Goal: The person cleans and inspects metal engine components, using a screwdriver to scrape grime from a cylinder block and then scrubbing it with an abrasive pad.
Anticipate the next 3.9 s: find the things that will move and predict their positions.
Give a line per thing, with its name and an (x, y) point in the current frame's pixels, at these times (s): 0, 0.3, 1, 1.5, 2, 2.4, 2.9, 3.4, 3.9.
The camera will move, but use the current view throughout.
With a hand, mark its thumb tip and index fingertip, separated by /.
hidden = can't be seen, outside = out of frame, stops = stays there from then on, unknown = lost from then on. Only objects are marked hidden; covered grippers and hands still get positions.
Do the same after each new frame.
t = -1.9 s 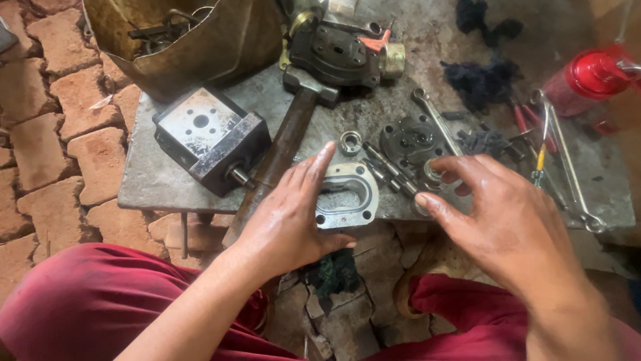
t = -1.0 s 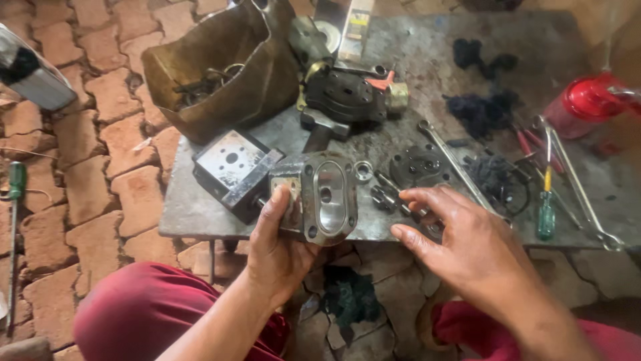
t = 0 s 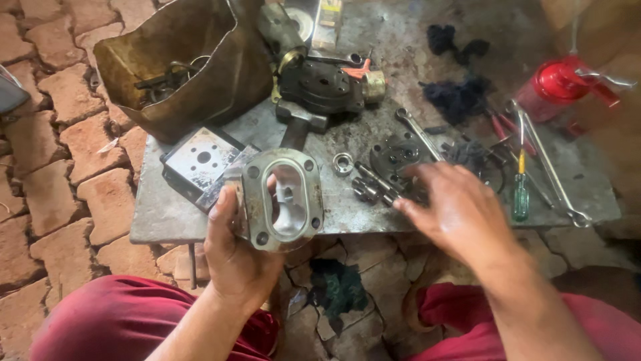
metal pump housing with oval bore: (275, 199) (267, 199) (264, 201) (277, 202) (287, 187) (345, 194) (357, 184) (274, 166) (246, 103)
steel gear shaft: (379, 185) (379, 185) (373, 185) (389, 184) (417, 159) (408, 155) (397, 150) (387, 136) (415, 125)
left hand: (223, 187)/(274, 164) (208, 189)/(270, 165) (208, 193)/(268, 167) (231, 195)/(264, 179) (317, 230)/(257, 152) (371, 232)/(289, 168) (383, 221)/(320, 146) (317, 198)/(241, 142) (296, 122)/(199, 83)
right hand: (396, 207)/(409, 170) (390, 209)/(406, 176) (391, 209)/(410, 187) (383, 199)/(415, 173) (424, 158)/(427, 149) (387, 161)/(389, 164) (398, 151)/(405, 147) (377, 147)/(388, 133) (408, 124)/(405, 121)

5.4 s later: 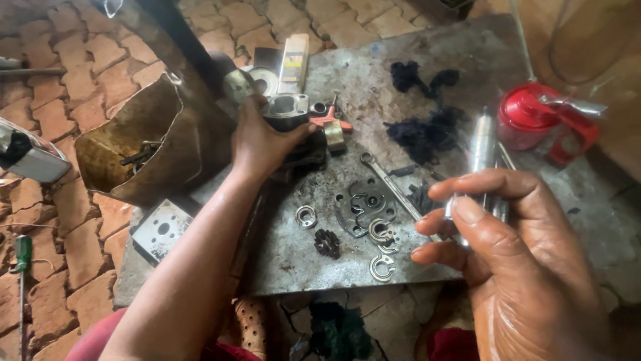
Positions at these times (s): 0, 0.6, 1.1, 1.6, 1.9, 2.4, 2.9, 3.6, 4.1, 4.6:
metal pump housing with oval bore: (285, 112) (288, 112) (285, 117) (293, 114) (294, 112) (290, 118) (256, 109) (233, 124) (320, 152) (373, 149)
steel gear shaft: (482, 170) (482, 168) (497, 171) (493, 171) (500, 170) (494, 169) (321, 236) (276, 242) stops
black flanged pump cover: (303, 151) (303, 151) (303, 151) (303, 151) (303, 151) (303, 151) (303, 151) (303, 151) (303, 151) (309, 136)
left hand: (311, 129)/(262, 99) (307, 128)/(266, 98) (292, 136)/(269, 99) (303, 134)/(285, 110) (304, 131)/(287, 116) (299, 140)/(281, 122) (266, 148)/(249, 126) (260, 167)/(232, 132) (327, 188)/(300, 150) (277, 127)/(264, 127)
right hand: (463, 212)/(462, 192) (462, 214)/(458, 190) (482, 225)/(475, 195) (477, 228)/(471, 198) (484, 224)/(477, 194) (477, 221)/(469, 195) (318, 284)/(319, 264) (273, 227)/(302, 183) (363, 170)/(356, 157) (415, 140)/(383, 123)

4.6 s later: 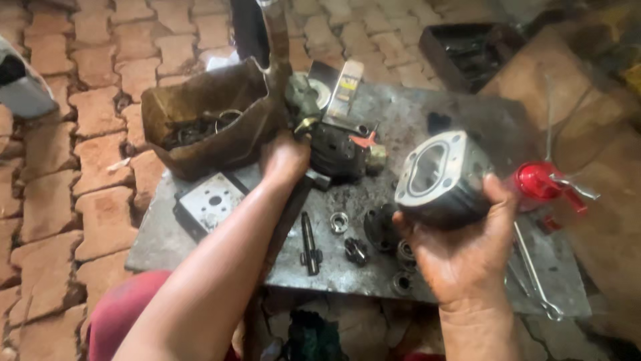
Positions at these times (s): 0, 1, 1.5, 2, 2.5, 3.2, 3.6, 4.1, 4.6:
metal pump housing with oval bore: (443, 180) (461, 195) (424, 204) (406, 197) (415, 193) (410, 192) (416, 191) (412, 194) (411, 198)
black flanged pump cover: (335, 152) (346, 166) (342, 177) (342, 155) (366, 168) (362, 163) (363, 166) (361, 161) (362, 166)
left hand: (313, 135)/(295, 131) (338, 135)/(321, 135) (330, 140)/(321, 142) (342, 147)/(329, 148) (361, 163)/(345, 156) (362, 164)/(344, 158) (359, 165)/(345, 159) (358, 163)/(342, 157) (362, 169)/(344, 164)
right hand: (493, 183)/(449, 162) (506, 191)/(465, 176) (465, 203)/(428, 173) (442, 200)/(408, 175) (434, 193)/(403, 169) (425, 196)/(402, 169) (436, 195)/(404, 167) (440, 198)/(406, 168) (422, 204)/(401, 189)

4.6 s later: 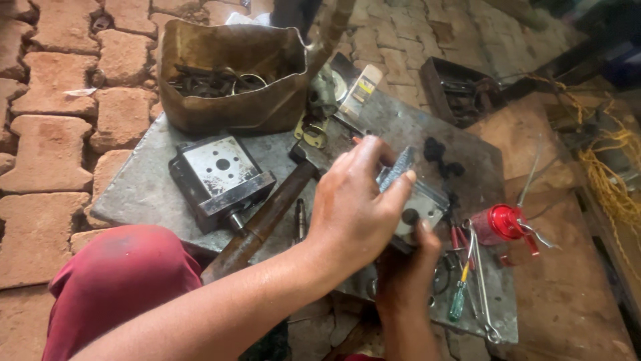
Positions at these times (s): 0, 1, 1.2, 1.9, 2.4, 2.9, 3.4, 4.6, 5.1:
metal pump housing with oval bore: (418, 213) (422, 209) (425, 212) (406, 243) (391, 269) (388, 280) (398, 281) (416, 262) (381, 216)
black flanged pump cover: (398, 172) (415, 187) (421, 190) (457, 257) (397, 295) (400, 294) (418, 300) (410, 274) (316, 208)
left hand: (409, 176)/(388, 166) (424, 193)/(407, 177) (428, 200)/(411, 181) (423, 347)/(505, 224) (398, 353)/(419, 210) (428, 337)/(410, 230) outside/(413, 231) (397, 352)/(417, 201) (313, 163)/(368, 151)
right hand: (430, 221)/(407, 202) (440, 215)/(411, 190) (444, 216)/(417, 189) (447, 248)/(390, 214) (411, 273)/(372, 230) (415, 288)/(385, 238) (419, 287)/(397, 240) (431, 252)/(391, 236) (409, 303)/(411, 219)

